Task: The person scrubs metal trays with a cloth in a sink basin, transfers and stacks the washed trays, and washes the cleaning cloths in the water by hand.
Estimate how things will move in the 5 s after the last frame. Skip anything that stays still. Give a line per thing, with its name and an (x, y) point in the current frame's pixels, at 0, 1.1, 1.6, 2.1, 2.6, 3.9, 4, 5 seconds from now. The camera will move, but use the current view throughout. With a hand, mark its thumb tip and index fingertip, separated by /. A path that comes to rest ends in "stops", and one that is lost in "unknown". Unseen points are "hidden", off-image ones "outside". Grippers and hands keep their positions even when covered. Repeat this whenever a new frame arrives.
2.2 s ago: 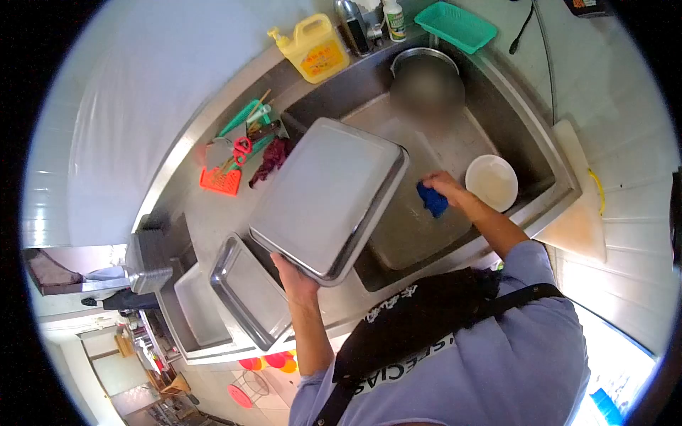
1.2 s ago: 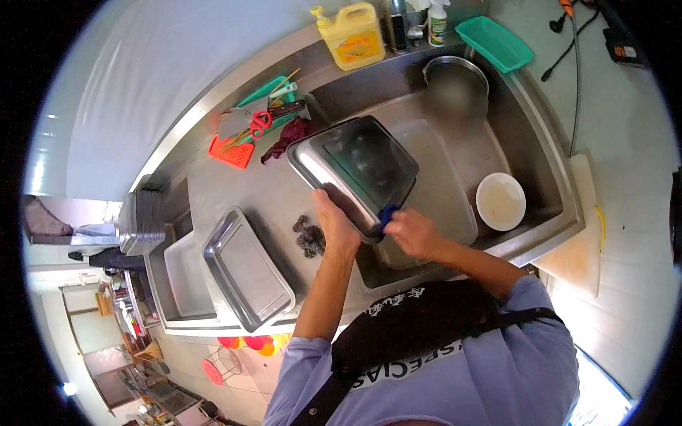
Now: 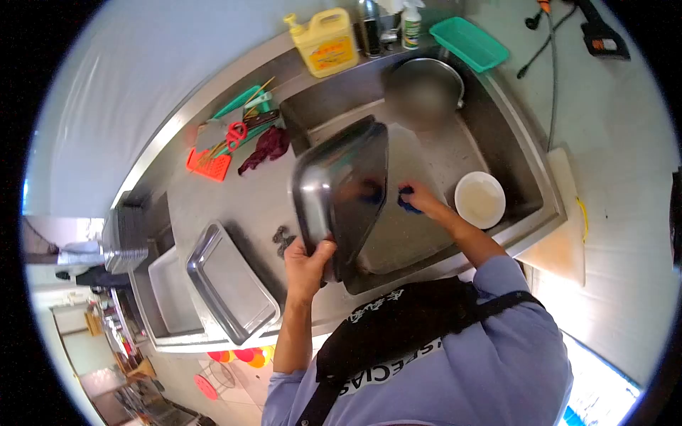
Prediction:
stainless steel tray: (341, 197) (389, 156) (402, 159) (363, 163) (336, 156) (339, 168) (338, 171) (318, 176)
blue cloth: (408, 199) (403, 249) (403, 249) (403, 249) (403, 249) (386, 153) (384, 155) (393, 211)
left hand: (324, 237)/(330, 238) (364, 253)/(361, 243) (356, 236)/(343, 229) (349, 219)/(359, 216) (340, 226)/(343, 221) (342, 235)/(344, 230) (343, 236)/(346, 231) (376, 240)/(367, 222)
right hand: (401, 198)/(399, 189) (425, 147)/(437, 117) (446, 153)/(449, 145) (410, 152)/(410, 148) (380, 191)/(383, 191) (386, 152)/(398, 136) (383, 161)/(399, 139) (387, 205)/(387, 193)

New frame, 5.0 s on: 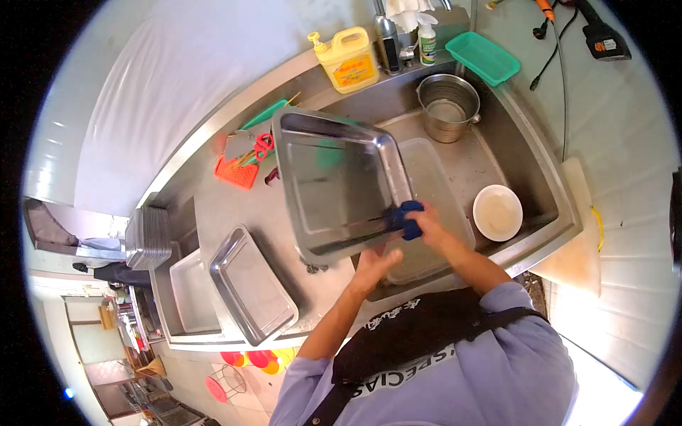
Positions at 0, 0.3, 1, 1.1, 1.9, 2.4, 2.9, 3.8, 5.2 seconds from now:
stainless steel tray: (341, 186) (332, 180) (349, 193) (360, 203) (380, 216) (376, 200) (379, 197) (383, 201) (372, 186)
blue cloth: (410, 219) (396, 224) (408, 227) (412, 220) (377, 167) (403, 235) (438, 220) (438, 220) (394, 228)
left hand: (393, 247)/(385, 230) (369, 236)/(363, 224) (349, 245)/(320, 208) (340, 250)/(321, 211) (359, 264)/(347, 220) (355, 265)/(347, 229) (354, 270)/(345, 231) (357, 273)/(353, 235) (354, 259)/(349, 227)
right hand: (406, 216)/(406, 204) (397, 211)/(408, 194) (404, 212)/(402, 207) (413, 203)/(414, 198) (385, 173)/(381, 158) (409, 241)/(397, 233) (416, 150)/(421, 141) (389, 147)/(427, 125) (396, 246)/(388, 234)

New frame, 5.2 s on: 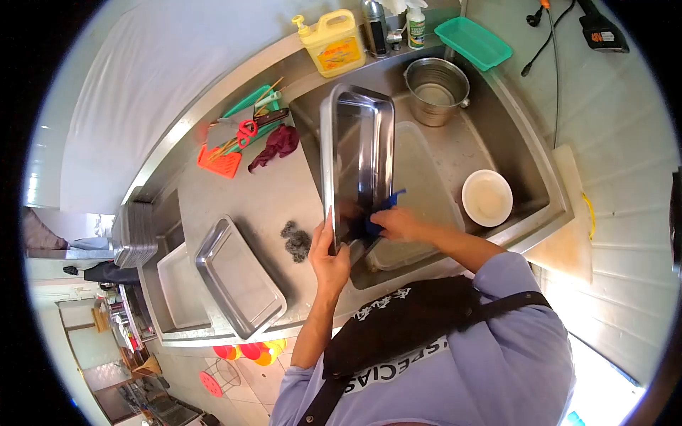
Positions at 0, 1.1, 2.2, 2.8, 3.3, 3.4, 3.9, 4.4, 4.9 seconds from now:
stainless steel tray: (358, 170) (371, 177) (402, 206) (254, 264) (268, 268) (259, 265) (244, 232) (210, 258) (181, 289)
stainless steel tray: (241, 278) (241, 278) (241, 278) (241, 278) (238, 274) (239, 276) (182, 307) (179, 303) (200, 274)
blue cloth: (382, 214) (424, 217) stops
left hand: (341, 246)/(335, 214) (345, 263)/(342, 230) (330, 293)/(320, 275) (214, 313)/(207, 300) (224, 312)/(220, 310) (223, 312)/(226, 310) (177, 339)/(181, 336) (177, 309)/(176, 310) (209, 297)/(209, 296)
right hand: (383, 232)/(376, 220) (392, 170)/(403, 162) (426, 173)/(424, 163) (273, 259)/(277, 253) (285, 271)/(292, 263) (274, 268)/(281, 262) (264, 244)/(268, 239) (215, 276)/(226, 267) (174, 303)/(181, 291)

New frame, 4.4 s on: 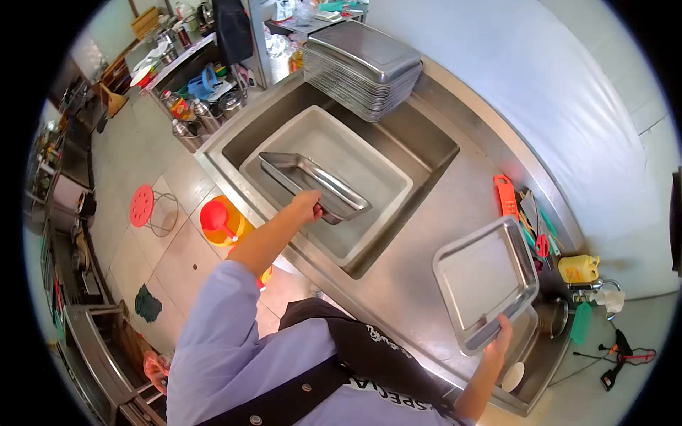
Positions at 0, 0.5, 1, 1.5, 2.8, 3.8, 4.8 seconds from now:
stainless steel tray: (485, 282) (445, 261) (447, 252) (439, 245) (583, 344) (529, 284) (467, 285)
stainless steel tray: (314, 185) (329, 177) (327, 186) (326, 180) (310, 125) (336, 174) (350, 172)
left hand: (319, 196)/(317, 196) (322, 211)/(319, 209) (320, 214)/(317, 212) (319, 208)/(316, 205) (280, 169)/(269, 157) (289, 170)/(296, 157) (307, 155)/(311, 145)
right hand: (500, 316)/(497, 311) (474, 293)/(476, 287) (466, 281)/(469, 278) (462, 272)/(464, 270) (566, 380)/(583, 376) (547, 328)/(556, 316) (474, 318)/(482, 309)

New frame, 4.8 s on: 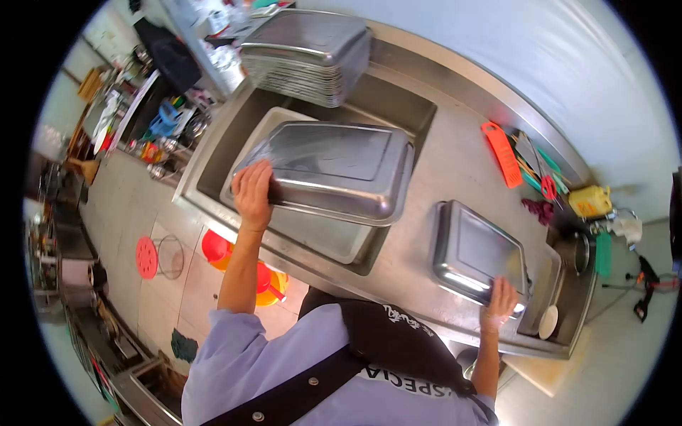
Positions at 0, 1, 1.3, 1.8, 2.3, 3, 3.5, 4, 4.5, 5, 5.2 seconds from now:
stainless steel tray: (480, 256) (320, 152) (301, 178) (303, 185) (306, 179) (308, 187) (315, 189) (315, 198) (319, 190) (304, 192) (295, 187)
stainless steel tray: (325, 170) (178, 113) (209, 34) (294, 33) (304, 33) stops
left hand: (270, 177)/(269, 167) (197, 170)/(179, 164) (179, 110)/(165, 96) (248, 35)/(251, 24) (254, 40)/(267, 24) (278, 180)/(267, 162) (278, 189)/(269, 174) (271, 184)/(270, 174) (282, 182)/(278, 182) (253, 183)/(247, 179) (250, 172)/(246, 167)
right hand: (494, 288)/(500, 278) (392, 159)/(380, 137) (330, 172)/(320, 160) (327, 185)/(318, 170) (326, 180)/(319, 164) (352, 188)/(344, 164) (356, 180)/(352, 161) (353, 195)/(348, 176) (347, 212)/(345, 201) (339, 233)/(339, 231) (344, 238)/(346, 236)

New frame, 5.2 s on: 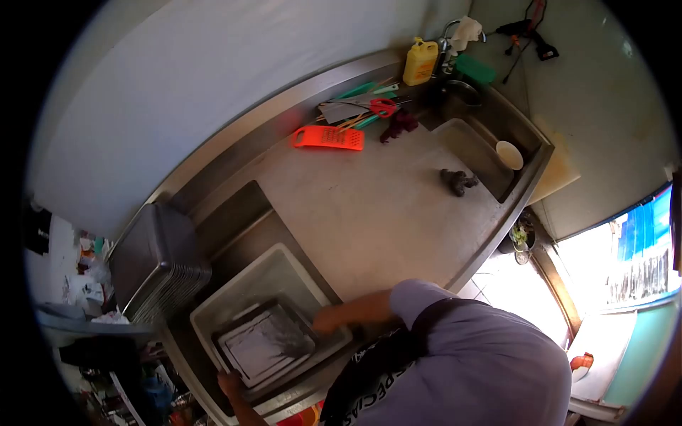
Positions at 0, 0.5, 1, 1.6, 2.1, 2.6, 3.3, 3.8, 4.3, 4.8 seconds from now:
stainless steel tray: (264, 343) (249, 339) (279, 342) (267, 323) (263, 302) (213, 321) (150, 302) (130, 261) (138, 261) (138, 261)
left hand: (234, 372)/(228, 371) (221, 366)/(204, 347) (247, 402)/(245, 395) (245, 383)/(226, 370) (258, 362)/(262, 351) (205, 370)/(188, 366) (167, 330)/(169, 319) (159, 294)/(139, 288) (169, 298)/(172, 297) (278, 324)/(278, 317)
right hand: (327, 333)/(326, 329) (329, 327)/(327, 323) (296, 261)/(288, 276) (279, 248)/(278, 250) (289, 237)/(278, 231) (276, 266)/(275, 264) (192, 281)/(202, 271) (288, 280)/(287, 278) (350, 265)/(344, 264) (423, 250)/(416, 250)

